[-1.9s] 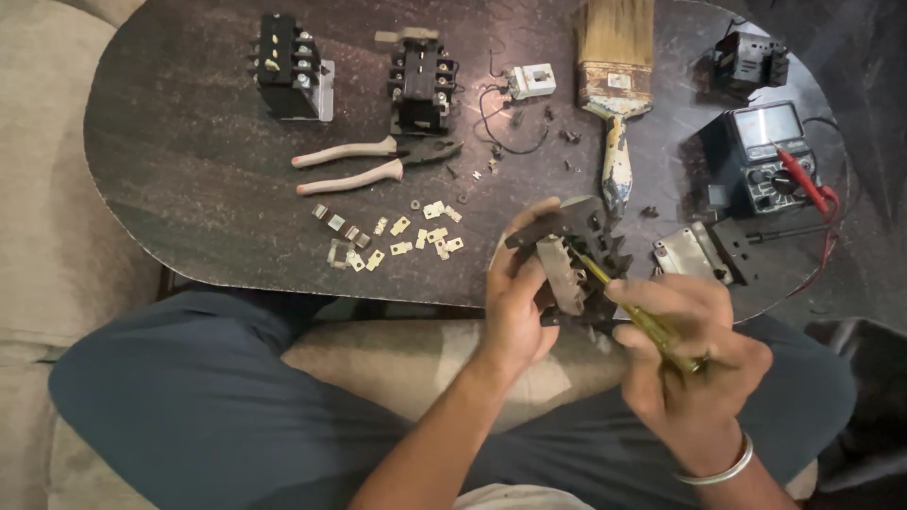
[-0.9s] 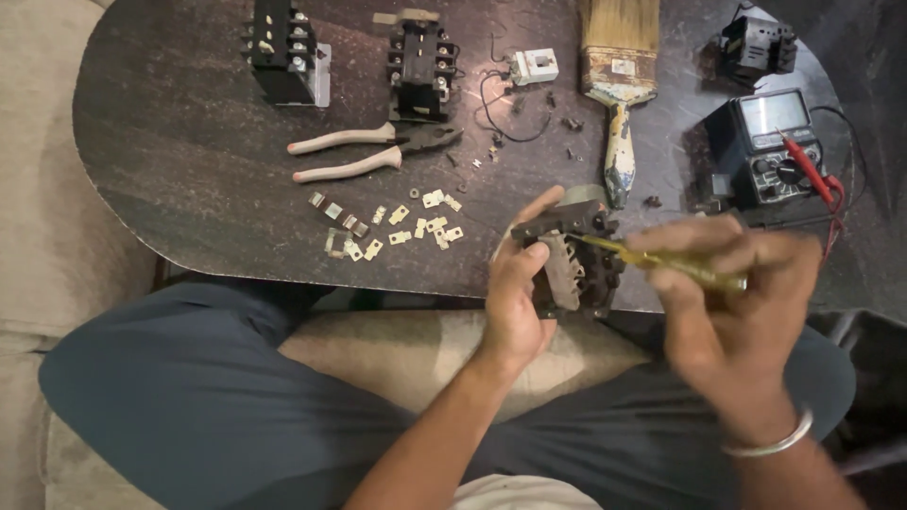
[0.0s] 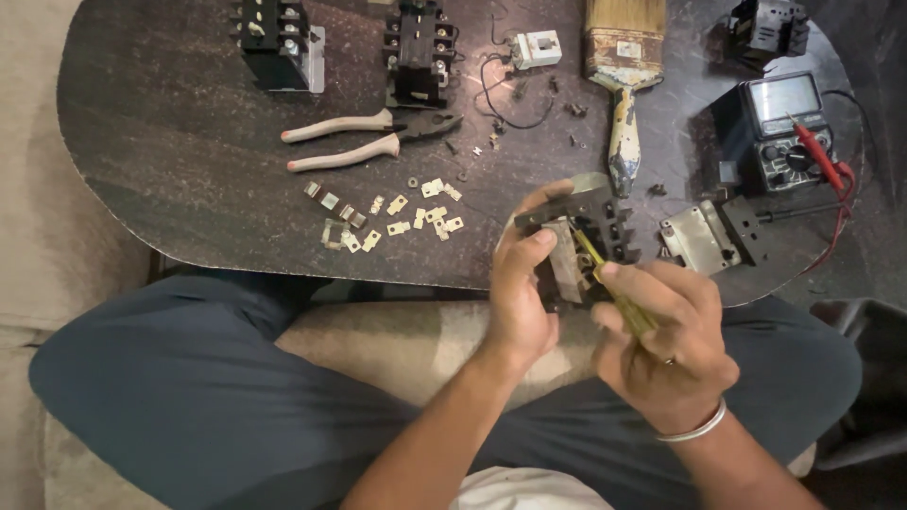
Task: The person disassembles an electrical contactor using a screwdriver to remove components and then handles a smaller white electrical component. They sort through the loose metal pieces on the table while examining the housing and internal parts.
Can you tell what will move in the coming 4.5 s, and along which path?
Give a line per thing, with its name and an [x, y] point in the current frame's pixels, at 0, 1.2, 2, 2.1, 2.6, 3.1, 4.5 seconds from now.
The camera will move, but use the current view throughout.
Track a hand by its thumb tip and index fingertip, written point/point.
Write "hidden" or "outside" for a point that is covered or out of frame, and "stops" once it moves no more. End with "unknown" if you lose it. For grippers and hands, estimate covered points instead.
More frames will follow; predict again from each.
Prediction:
black contactor housing: [578, 249] [579, 240] [573, 241] [570, 241] [567, 238] [561, 234] [551, 223]
yellow screwdriver: [621, 293] [646, 294] [633, 281] [630, 277] [624, 271] [609, 269] [681, 268]
left hand: [544, 237]/[565, 185] [560, 237]/[561, 184] [547, 235]/[557, 183] [546, 233]/[554, 181] [545, 233]/[553, 186] [538, 231]/[540, 183] [527, 239]/[528, 163]
right hand: [598, 288]/[634, 299] [630, 288]/[697, 322] [615, 280]/[688, 312] [614, 279]/[684, 310] [602, 264]/[666, 276] [583, 263]/[645, 284] [625, 288]/[685, 228]

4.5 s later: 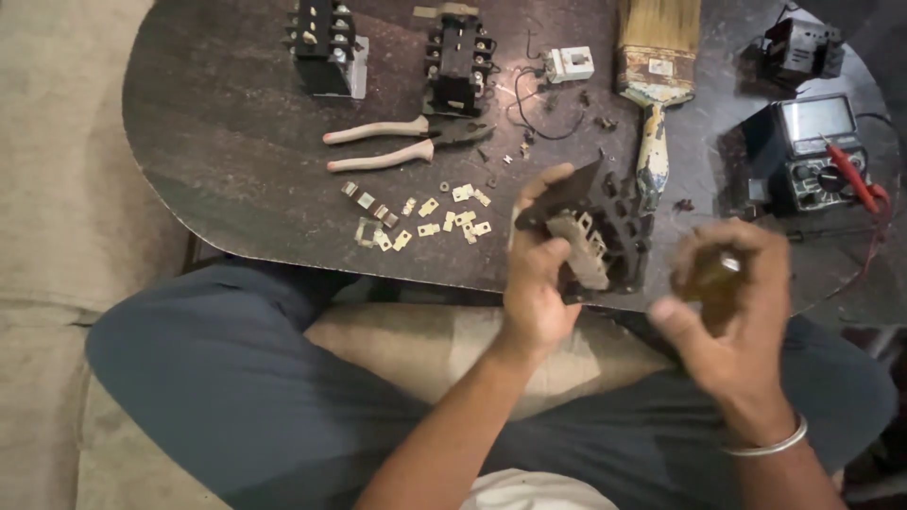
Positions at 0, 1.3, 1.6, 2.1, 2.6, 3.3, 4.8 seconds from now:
black contactor housing: [588, 232] [635, 208] [629, 205] [611, 204] [602, 200] [601, 202] [608, 190]
yellow screwdriver: [716, 283] [757, 201] [776, 223] [808, 263] [739, 251] [716, 225] [751, 226]
left hand: [564, 246]/[567, 175] [671, 270]/[581, 159] [656, 264]/[589, 168] [644, 240]/[578, 166] [645, 238]/[560, 164] [634, 239]/[557, 169] [647, 246]/[560, 164]
right hand: [658, 300]/[720, 244] [759, 210]/[742, 155] [896, 268]/[867, 234] [865, 302]/[846, 274] [721, 269]/[779, 246] [690, 248]/[738, 202] [767, 237]/[802, 202]

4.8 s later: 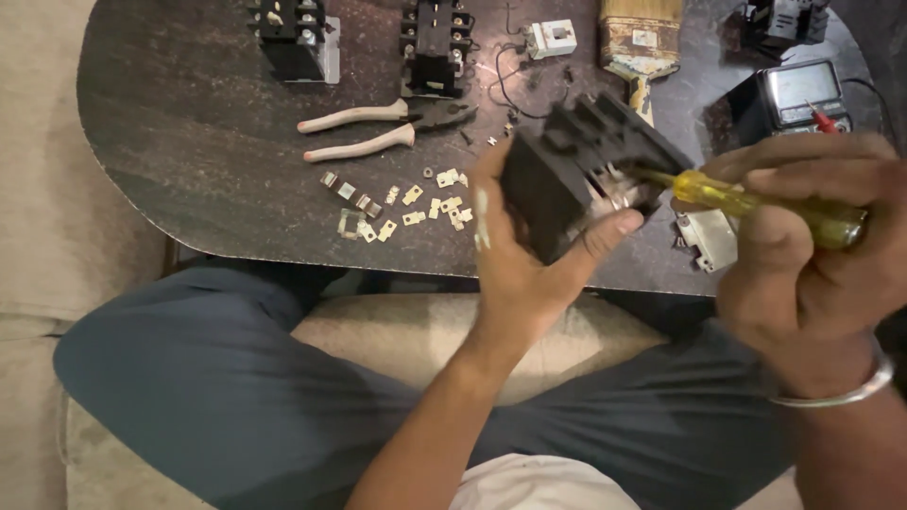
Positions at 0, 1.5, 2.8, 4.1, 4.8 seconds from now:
yellow screwdriver: [737, 201] [656, 230] [639, 239] [658, 217] [653, 230]
left hand: [631, 229]/[537, 148] [584, 201]/[522, 143] [629, 225]/[538, 166] [639, 233]/[548, 162] [633, 238]/[546, 172]
right hand: [756, 212]/[787, 174] [621, 221]/[640, 170] [614, 223]/[628, 166] [621, 193]/[636, 169] [623, 209]/[638, 180]

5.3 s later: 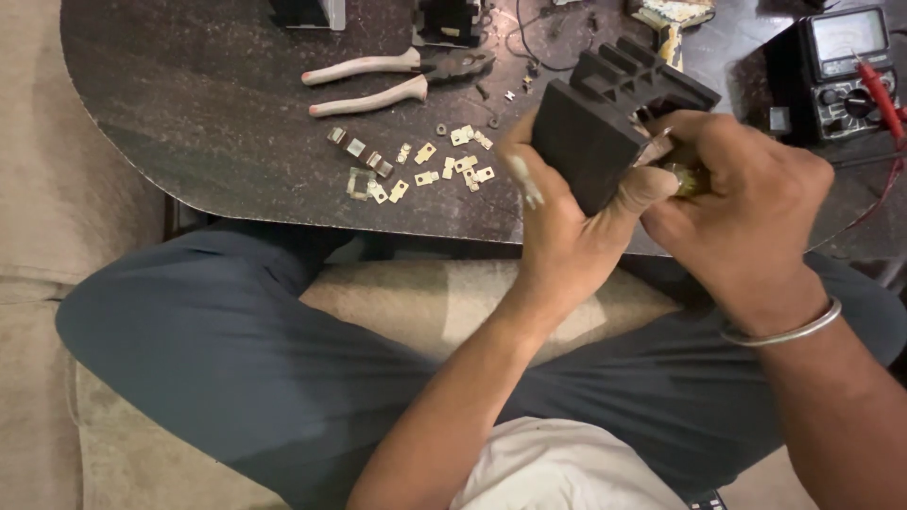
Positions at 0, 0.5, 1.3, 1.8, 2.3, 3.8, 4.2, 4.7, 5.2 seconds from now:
black contactor housing: [615, 122] [621, 121] [618, 108] [612, 105] [619, 108] [618, 107] [615, 115] [603, 110] [628, 107]
yellow screwdriver: [686, 180] [686, 178] [877, 135] [774, 141] [766, 130] [790, 125] [776, 134] outside [739, 239]
left hand: [667, 188]/[568, 123] [676, 195]/[570, 122] [643, 181]/[549, 105] [632, 176]/[536, 91] [654, 175]/[561, 96] [626, 187]/[547, 101] [623, 204]/[545, 114] [581, 200]/[529, 104] [611, 200]/[540, 105]
right hand: [636, 156]/[667, 131] [655, 152]/[679, 127] [828, 188]/[861, 140] [763, 131]/[775, 122] [803, 91]/[791, 119] [832, 79]/[828, 122] [843, 84]/[821, 134] [887, 209]/[858, 205] [691, 173]/[726, 123]

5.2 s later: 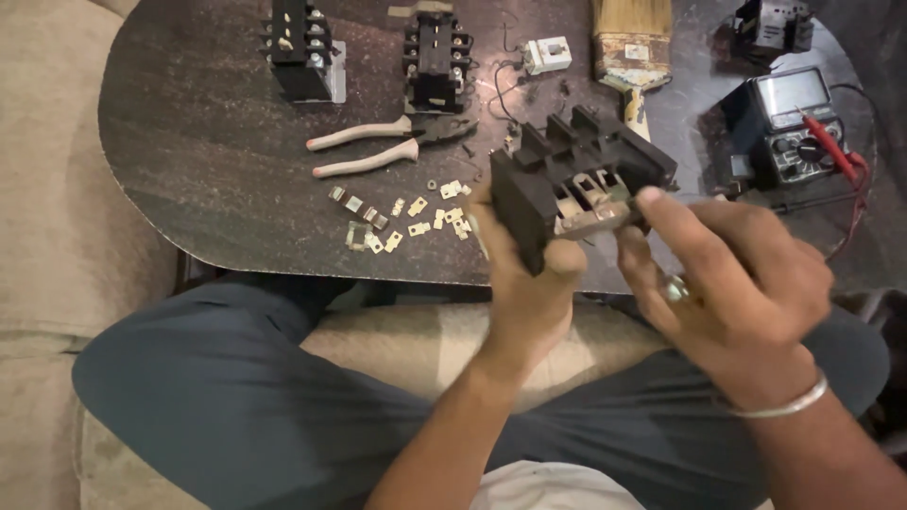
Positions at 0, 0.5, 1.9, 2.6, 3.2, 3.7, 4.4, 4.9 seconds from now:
black contactor housing: [578, 181] [582, 183] [584, 178] [577, 176] [591, 178] [599, 181] stops
yellow screwdriver: [676, 289] [680, 288] [666, 279] [821, 245] [746, 217] [749, 212] [774, 233] [872, 201]
left hand: [566, 258]/[512, 176] [571, 273]/[517, 174] [587, 229]/[536, 158] [618, 219]/[523, 155] [637, 220]/[541, 163] [646, 233]/[548, 170] [625, 236]/[540, 177] [626, 241]/[539, 161]
right hand: [636, 233]/[652, 196] [627, 226]/[640, 192] [620, 229]/[633, 206] [756, 216]/[774, 177] [769, 210]/[764, 212] [790, 180]/[769, 208] [839, 225]/[814, 225] outside/[866, 216]

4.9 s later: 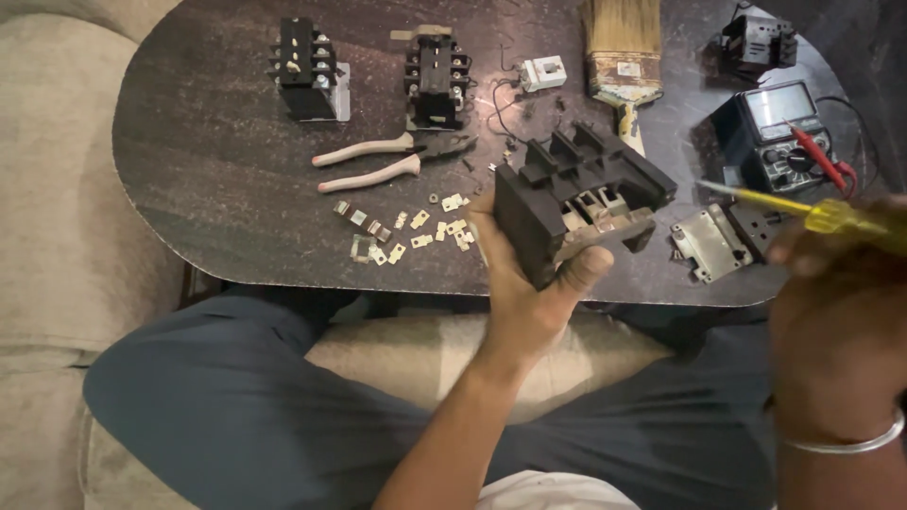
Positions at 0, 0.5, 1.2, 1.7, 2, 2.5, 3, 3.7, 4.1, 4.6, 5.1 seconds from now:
black contactor housing: [581, 201] [584, 204] [589, 219] [573, 207] [568, 202] [568, 207] [611, 256] [642, 109] [624, 106] [622, 170] [625, 142]
yellow screwdriver: [829, 217] [672, 202] [681, 200] [651, 202] [635, 226] [623, 233] [703, 268] [626, 218] [615, 190] hidden hidden
left hand: [603, 259]/[522, 186] [587, 260]/[528, 181] [590, 261]/[523, 198] [581, 222]/[525, 166] [547, 208]/[527, 165] [554, 205]/[527, 164] [573, 245]/[555, 202] [580, 117]/[603, 31] [569, 114]/[578, 18] [591, 181]/[605, 95] [601, 137]/[585, 100]
right hand: [868, 252]/[826, 231] [630, 259]/[639, 136] [621, 255]/[632, 156] [597, 223]/[615, 169] [592, 213]/[603, 185] [570, 216]/[600, 185] [617, 260]/[692, 215] [610, 227]/[615, 174] [601, 235]/[581, 199] [610, 216]/[600, 183] [619, 212]/[601, 191]

